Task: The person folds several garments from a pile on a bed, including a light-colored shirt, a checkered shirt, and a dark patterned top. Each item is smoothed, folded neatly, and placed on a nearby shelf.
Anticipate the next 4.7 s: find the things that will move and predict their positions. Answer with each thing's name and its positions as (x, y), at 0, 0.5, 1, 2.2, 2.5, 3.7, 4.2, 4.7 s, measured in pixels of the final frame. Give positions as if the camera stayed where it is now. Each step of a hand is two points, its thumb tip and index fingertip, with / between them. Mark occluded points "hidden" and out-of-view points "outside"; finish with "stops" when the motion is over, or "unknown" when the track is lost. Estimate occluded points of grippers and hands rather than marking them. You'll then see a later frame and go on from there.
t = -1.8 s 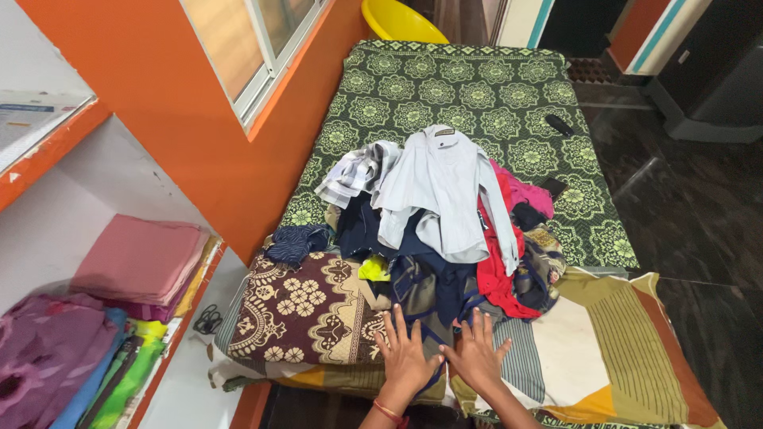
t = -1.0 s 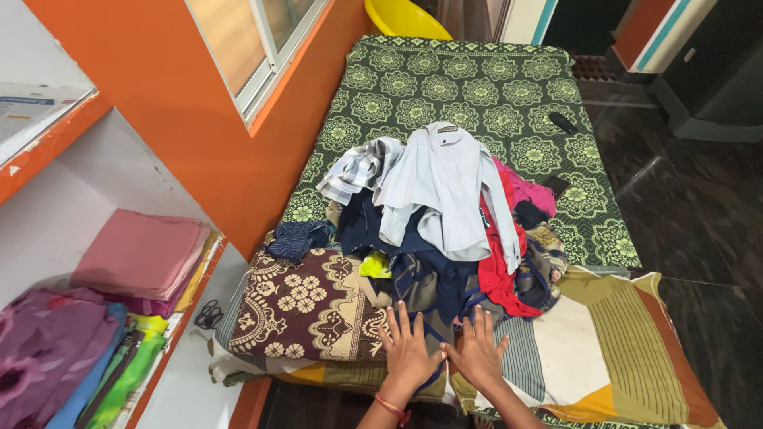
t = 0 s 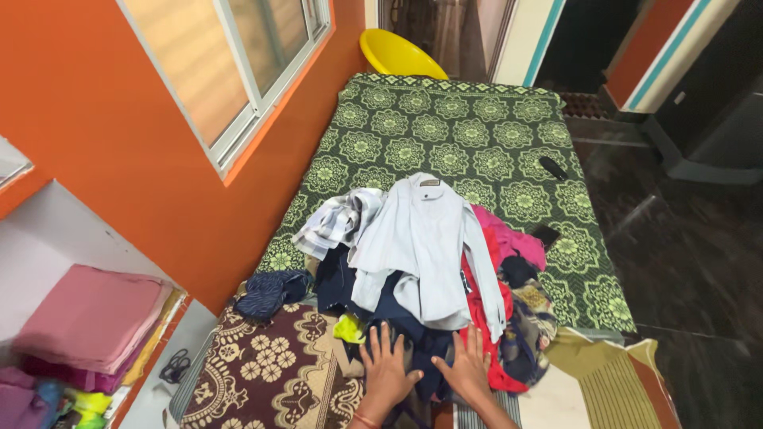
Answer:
light grey long-sleeved shirt: (422, 248) (422, 248) (433, 244) (462, 312) (509, 369) outside outside outside
left hand: (423, 376)/(399, 335) (428, 319)/(413, 297) (452, 265)/(417, 250) (430, 304)/(408, 264) (426, 352)/(408, 332) outside outside outside
right hand: (433, 360)/(457, 331) (434, 294)/(453, 270) (455, 341)/(450, 332) (538, 329)/(529, 312) (608, 343)/(593, 329) outside outside outside

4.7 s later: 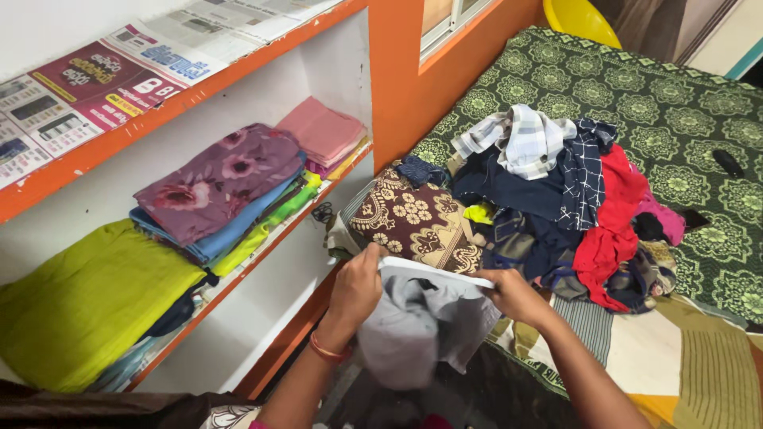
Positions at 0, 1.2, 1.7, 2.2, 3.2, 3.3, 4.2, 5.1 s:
light grey long-sleeved shirt: (420, 319) (433, 304) (415, 323) (424, 318) (433, 318) (431, 312) (421, 317) (404, 302)
left hand: (376, 264)/(382, 252) (378, 296)/(374, 280) (394, 283)/(384, 280) (370, 272)/(366, 258) (388, 278)/(389, 279) (381, 258)/(390, 252) (434, 270)/(436, 256) (400, 260)/(385, 234)
right hand: (486, 289)/(468, 273) (445, 280)/(443, 271) (443, 294)/(445, 292) (455, 292)/(452, 276) (460, 270)/(466, 267) (485, 268)/(483, 264) (440, 281)/(438, 269) (467, 267)/(467, 269)

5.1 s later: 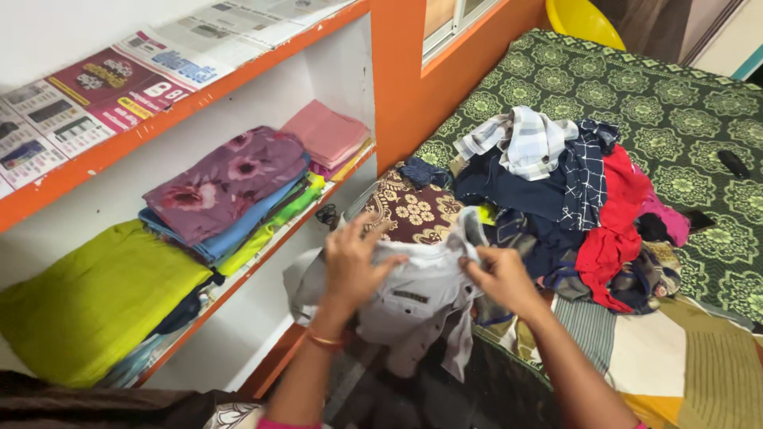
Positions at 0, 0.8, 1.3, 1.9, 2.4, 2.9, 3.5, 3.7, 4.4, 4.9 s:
light grey long-sleeved shirt: (403, 296) (431, 315) (408, 312) (421, 336) (430, 312) (432, 320) (429, 325) (425, 317) (429, 278) (430, 282)
left hand: (399, 254)/(384, 228) (392, 263)/(393, 253) (390, 283)/(387, 257) (400, 300)/(399, 287) (412, 252)/(399, 252) (435, 259)/(431, 256) (433, 298)/(442, 274) (425, 281)/(432, 262) (407, 223)/(382, 212) (414, 234)/(416, 228)
right hand: (466, 263)/(467, 265) (475, 287)/(469, 270) (453, 291)/(451, 278) (474, 299)/(480, 282) (451, 254)/(465, 233) (438, 276)/(440, 241) (469, 296)/(463, 260) (451, 300)/(451, 291) (496, 320)/(489, 302) (488, 328)/(481, 314)

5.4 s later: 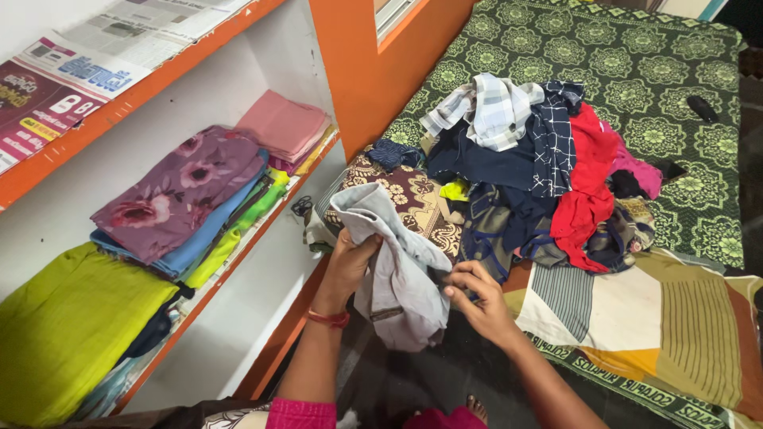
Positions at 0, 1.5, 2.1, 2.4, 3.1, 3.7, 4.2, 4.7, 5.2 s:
light grey long-sleeved shirt: (399, 272) (413, 257) (406, 243) (417, 233) (415, 259) (481, 267) (587, 286) outside (698, 276)
left hand: (380, 235)/(384, 228) (392, 213)/(392, 209) (373, 203)/(364, 188) (404, 199)/(395, 185) (344, 202)/(335, 190) (417, 220)/(415, 209) (515, 224)/(515, 221) outside (625, 265)/(637, 258)
right hand: (446, 292)/(447, 281) (441, 326)/(433, 311) (481, 291)/(483, 287) (433, 317)/(431, 306) (530, 271)/(527, 274) (631, 273)/(631, 271) outside outside outside

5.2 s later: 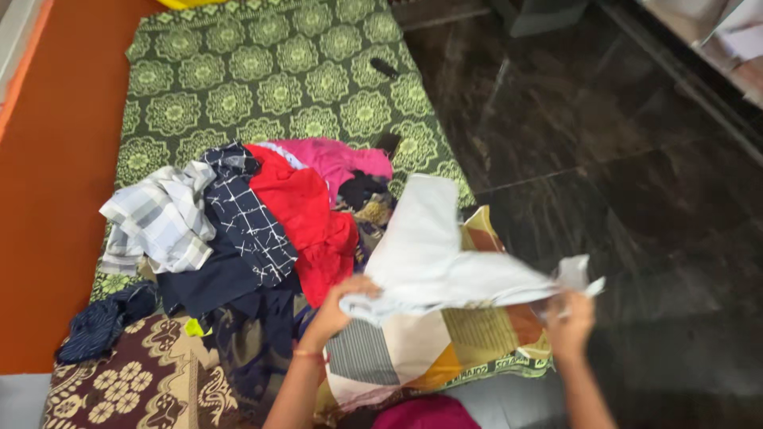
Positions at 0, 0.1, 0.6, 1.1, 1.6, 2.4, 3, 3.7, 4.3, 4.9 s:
light grey long-sleeved shirt: (432, 268) (408, 294) (397, 295) (395, 295) (396, 291) (383, 273) (385, 275) (398, 313) (425, 314) (427, 288)
left hand: (372, 310)/(377, 296) (352, 342)/(356, 331) (349, 359)/(357, 342) (378, 389)/(379, 359) (379, 387)/(383, 344) (376, 382)/(366, 346) (330, 370)/(329, 355) (374, 407)/(366, 388) (407, 338)/(398, 326) (416, 325)/(397, 321)
right hand: (553, 298)/(560, 289) (504, 337)/(502, 325) (486, 336)/(500, 334) (488, 319)/(521, 324) (535, 330)/(528, 322) (383, 282)/(392, 268) (396, 346)/(387, 310) (456, 356)/(433, 340) (471, 371)/(464, 346) (453, 290)/(463, 279)

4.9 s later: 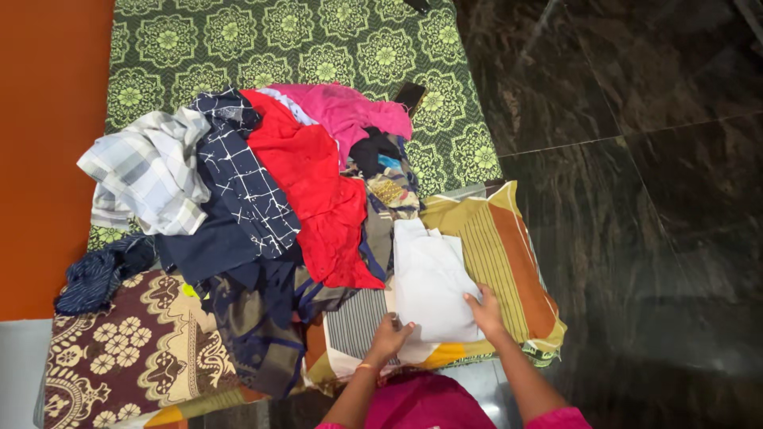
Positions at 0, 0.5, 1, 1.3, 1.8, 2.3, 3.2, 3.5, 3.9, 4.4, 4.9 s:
light grey long-sleeved shirt: (432, 284) (431, 287) (418, 295) (391, 303) (400, 298) (340, 344) outside outside hidden hidden hidden
left hand: (415, 322)/(395, 313) (417, 316)/(407, 321) (384, 305)/(392, 292) (353, 331)/(357, 333) (379, 309)/(377, 299) (288, 378)/(283, 357) outside outside unknown
right hand: (460, 291)/(471, 278) (457, 301)/(474, 284) (457, 299)/(458, 293) (433, 307)/(435, 298) (441, 288)/(422, 293) (409, 278)/(385, 282) outside outside unknown

